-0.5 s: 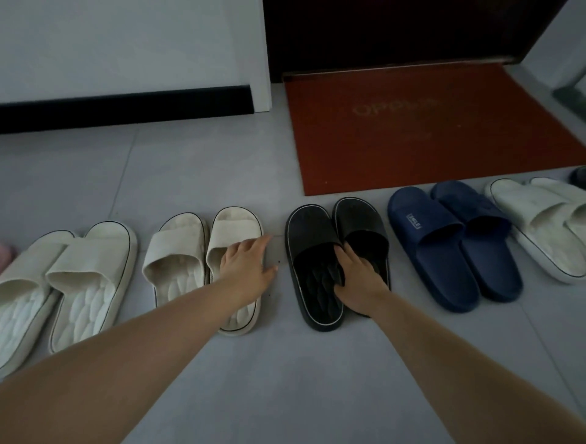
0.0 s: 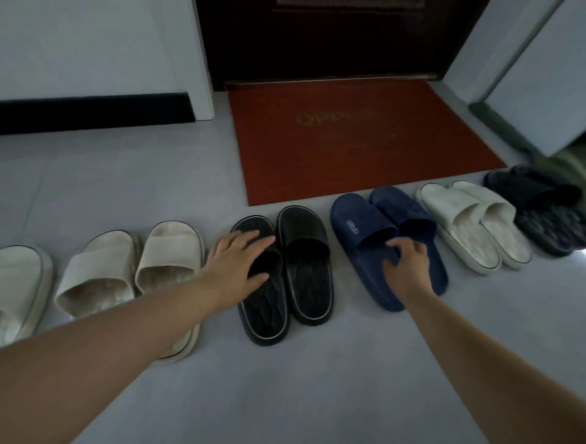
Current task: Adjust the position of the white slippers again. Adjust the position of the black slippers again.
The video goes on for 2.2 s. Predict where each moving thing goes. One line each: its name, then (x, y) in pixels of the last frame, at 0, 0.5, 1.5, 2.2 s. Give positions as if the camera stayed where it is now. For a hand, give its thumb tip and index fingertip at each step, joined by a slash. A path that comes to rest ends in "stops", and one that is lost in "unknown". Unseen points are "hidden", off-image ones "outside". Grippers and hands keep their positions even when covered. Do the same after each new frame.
black slipper with white trim: (261, 281) (258, 280) (247, 281) (249, 281)
left hand: (268, 271)/(272, 230) (280, 258)/(277, 229) (241, 259)/(227, 244) (239, 257)/(227, 244)
right hand: (388, 259)/(388, 246) (392, 230)/(397, 228) (317, 252)/(303, 230) (318, 269)/(304, 227)

